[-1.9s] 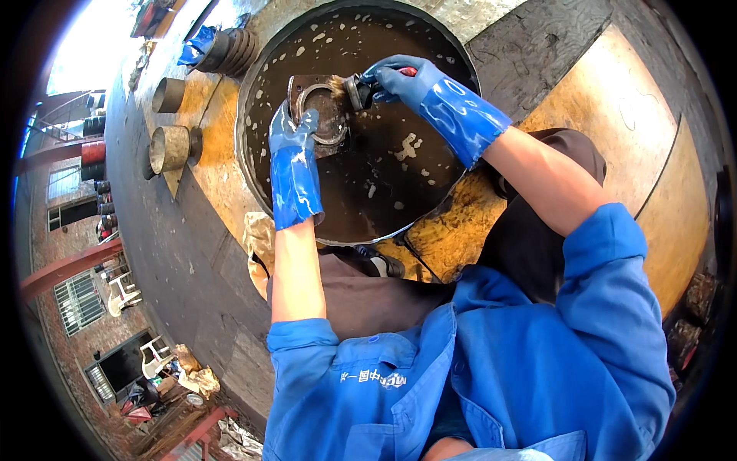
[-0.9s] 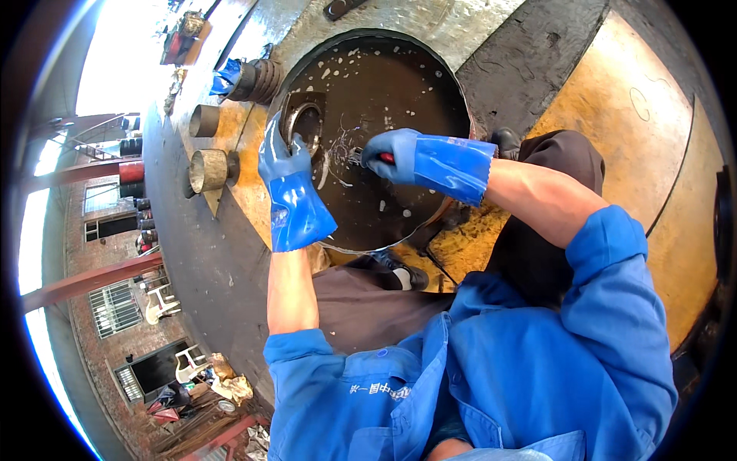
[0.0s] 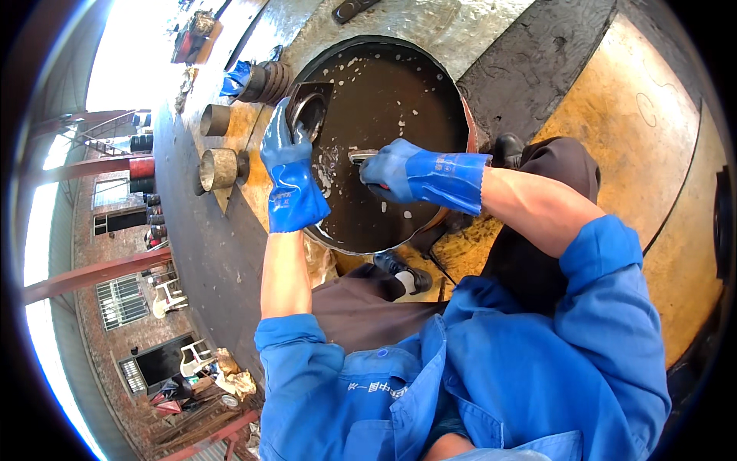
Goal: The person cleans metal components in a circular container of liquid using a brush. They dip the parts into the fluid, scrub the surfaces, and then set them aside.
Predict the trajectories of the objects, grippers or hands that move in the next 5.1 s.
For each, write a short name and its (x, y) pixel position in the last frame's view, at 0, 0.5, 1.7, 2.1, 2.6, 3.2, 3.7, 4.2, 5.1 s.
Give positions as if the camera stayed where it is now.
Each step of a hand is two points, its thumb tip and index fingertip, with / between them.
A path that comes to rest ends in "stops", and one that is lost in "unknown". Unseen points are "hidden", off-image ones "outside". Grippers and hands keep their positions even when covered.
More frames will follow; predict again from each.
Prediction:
red-handled paint brush: (365, 160) (363, 164) (366, 160) (370, 109) (373, 99) (380, 95) (380, 91) (383, 103) (393, 115)
square metal cover plate with round recess: (309, 113) (321, 115) (364, 20) (364, 20) (364, 20) (364, 20) (364, 20) (364, 20) hidden
left hand: (294, 125)/(286, 100) (305, 121)/(295, 95) (327, 155)/(309, 134) (395, 170)/(367, 140) (408, 182)/(388, 146) (397, 158)/(389, 142) (400, 156)/(385, 140) (401, 160)/(385, 154) (392, 176)/(386, 156)
right hand: (378, 185)/(376, 183) (380, 193)/(376, 189) (383, 185)/(380, 185) (374, 118)/(370, 112) (377, 105)/(373, 101) (381, 98)/(379, 92) (379, 94)/(377, 88) (381, 100)/(379, 99) (382, 109)/(382, 105)

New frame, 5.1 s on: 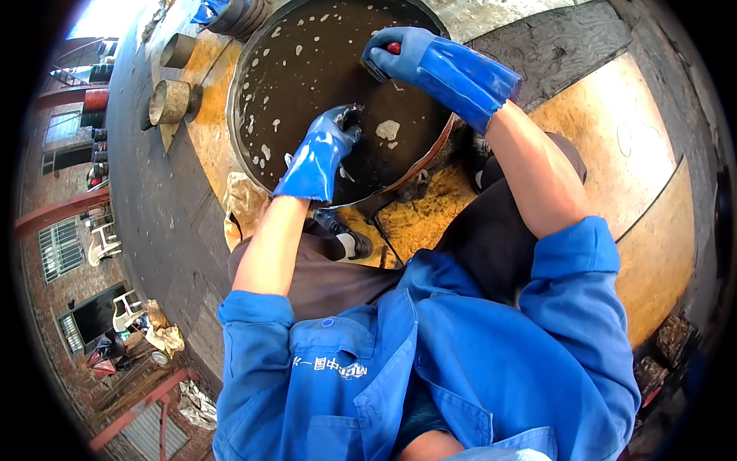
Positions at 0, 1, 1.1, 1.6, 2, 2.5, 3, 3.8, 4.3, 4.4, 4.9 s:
red-handled paint brush: (377, 65) (369, 69) (369, 69) (353, 83) (338, 103) (340, 99) (340, 85) (334, 82) (335, 87) (343, 76) (337, 77)
round perforated metal disc: hidden hidden hidden (334, 128) (334, 118) (332, 116) (323, 105) (327, 102) (317, 104) (324, 102) (329, 97)
left hand: (355, 131)/(353, 108) (360, 170)/(350, 161) (359, 170)/(350, 161) (329, 140)/(333, 140) (332, 135)/(332, 132) (331, 130)/(334, 126) (321, 119)/(324, 113) (327, 117)/(328, 111) (319, 117)/(321, 108) (323, 118)/(324, 110) (329, 111)/(331, 101)
right hand: (368, 55)/(367, 52) (364, 71)/(362, 67) (364, 71)/(362, 67) (354, 69)/(350, 71) (345, 86)/(339, 92) (348, 74)/(344, 83) (349, 69)/(343, 74) (346, 66)/(340, 69) (348, 73)/(341, 76) (356, 67)/(347, 69) (343, 83)/(333, 75)

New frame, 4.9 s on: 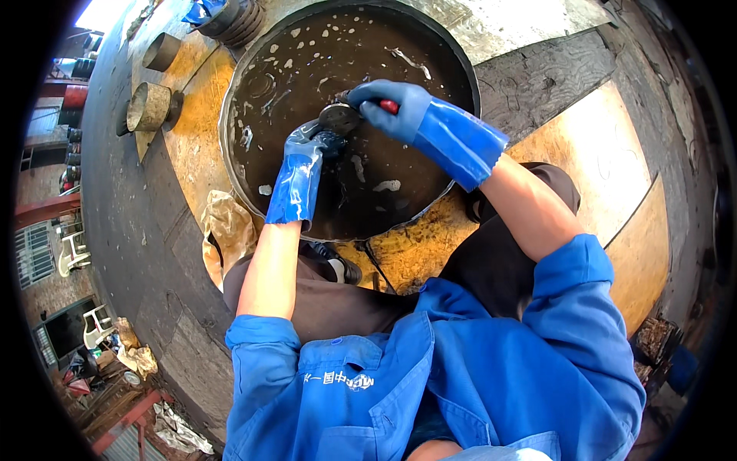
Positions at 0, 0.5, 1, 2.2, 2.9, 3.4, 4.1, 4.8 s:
red-handled paint brush: (359, 100) (357, 101) (354, 98) (347, 124) (360, 135) (350, 124) (357, 125) (363, 120)
round perforated metal disc: (339, 119) (340, 117) (345, 136) (333, 131) (337, 128) (331, 130) (336, 131) (339, 131)
left hand: (338, 134)/(339, 123) (341, 130)/(345, 115) (326, 123)/(344, 133) (334, 141)/(339, 138) (328, 135)/(332, 132) (324, 133)/(330, 138) (328, 134)/(338, 136) (334, 139)/(334, 135)
right hand: (366, 108)/(355, 97) (357, 127)/(350, 112) (371, 138)/(355, 130) (361, 103)/(353, 105) (365, 113)/(360, 119) (367, 100)/(357, 102) (366, 114)/(359, 113) (370, 97)/(365, 101)

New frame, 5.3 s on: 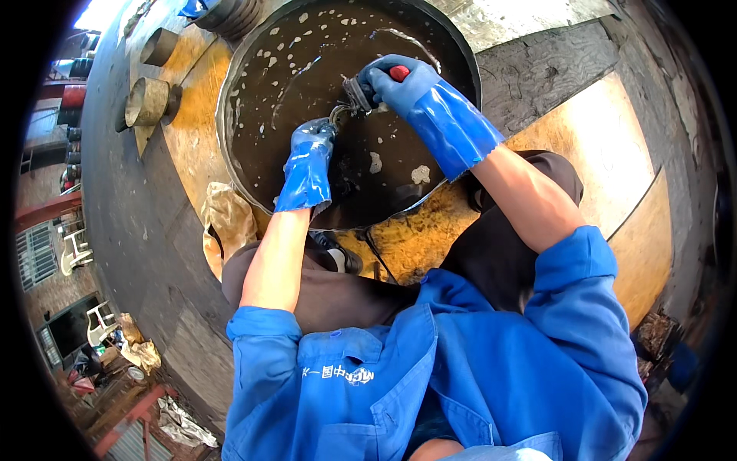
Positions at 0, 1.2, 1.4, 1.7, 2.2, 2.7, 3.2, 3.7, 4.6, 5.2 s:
red-handled paint brush: (363, 91) (355, 102) (357, 121) (353, 119) (351, 122) (355, 109) (348, 107) (344, 121) (345, 110) (341, 106)
round perforated metal disc: (342, 116) (339, 116) (338, 120) (340, 120) (333, 119) (335, 113) (328, 114) (319, 108) stops
left hand: (333, 127)/(332, 122) (338, 125)/(336, 118) (340, 127)/(341, 120) (343, 123)/(345, 116) (336, 123)/(342, 122) (326, 122)/(329, 117) (316, 120)/(323, 122) (306, 116)/(317, 120) (311, 114)/(324, 112) (312, 103)/(327, 98)
right hand: (374, 76)/(368, 77) (364, 77)/(359, 81) (361, 101)/(359, 103) (366, 103)/(359, 103) (363, 109)/(357, 109) (364, 113)/(356, 108) (359, 133)/(348, 126) (357, 155)/(349, 149) (362, 151)/(350, 146) (355, 142)/(344, 135)

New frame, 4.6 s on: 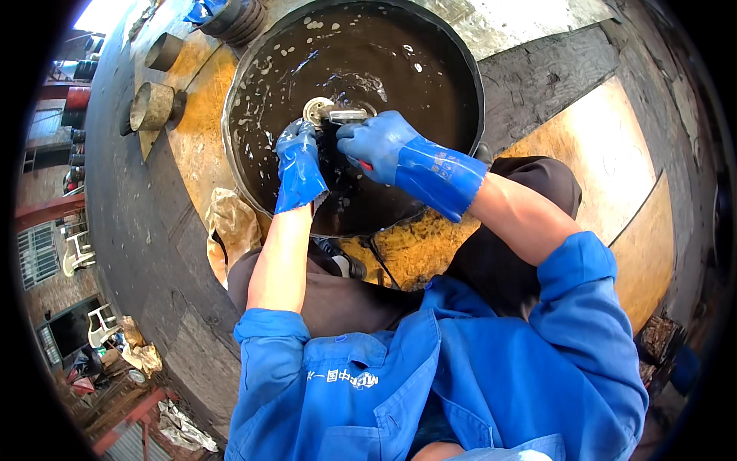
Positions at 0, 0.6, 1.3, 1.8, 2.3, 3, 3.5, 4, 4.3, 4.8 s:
red-handled paint brush: (348, 120) (344, 115) (341, 106) (371, 83) (370, 98) (345, 109) (346, 105) (333, 113) (339, 108) (336, 118)
round perforated metal disc: (319, 113) (321, 113) (325, 116) (339, 90) (354, 112) (323, 117) stops
left hand: (314, 124)/(327, 122) (315, 112)/(330, 108) (319, 129)/(324, 123) (323, 102)/(323, 92) (348, 115)/(355, 101) (319, 119)/(327, 119) (317, 124)/(325, 121) (323, 122)/(330, 123) stops
right hand: (365, 160)/(353, 156) (358, 152)/(347, 145) (352, 132)/(343, 125) (359, 80)/(357, 79) (359, 101)/(362, 100) (354, 89)/(348, 95) (358, 90)/(350, 94) (350, 97)/(344, 99) (353, 93)/(346, 95) (352, 101)/(347, 103)

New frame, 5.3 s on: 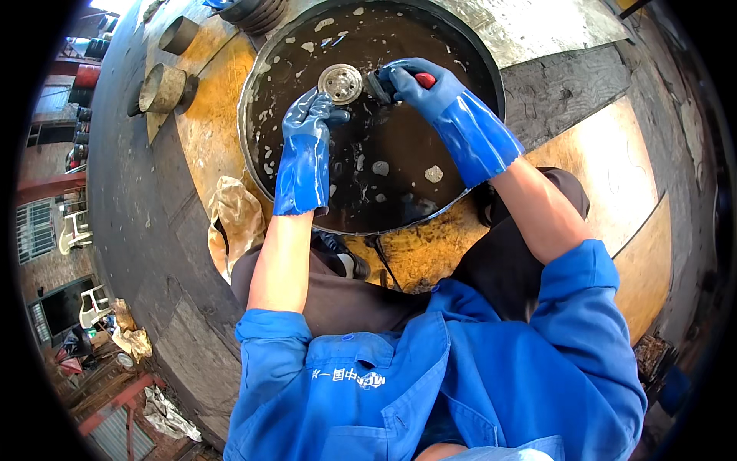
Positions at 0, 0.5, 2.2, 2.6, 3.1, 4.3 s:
red-handled paint brush: (383, 85) (398, 87) (376, 103) (372, 106) (372, 98) (387, 90)
round perforated metal disc: (340, 84) (369, 89) (343, 113) (345, 110) (341, 114) (356, 88)
left hand: (333, 99)/(335, 93) (352, 96)/(356, 86) (337, 118)/(342, 120) (340, 117)/(347, 119) (336, 114)/(343, 115) (341, 99)/(349, 88)
right hand: (394, 74)/(387, 72) (387, 85)/(386, 83) (383, 87)/(377, 91) (380, 90)/(374, 95) (383, 85)/(377, 88) (389, 76)/(386, 73)

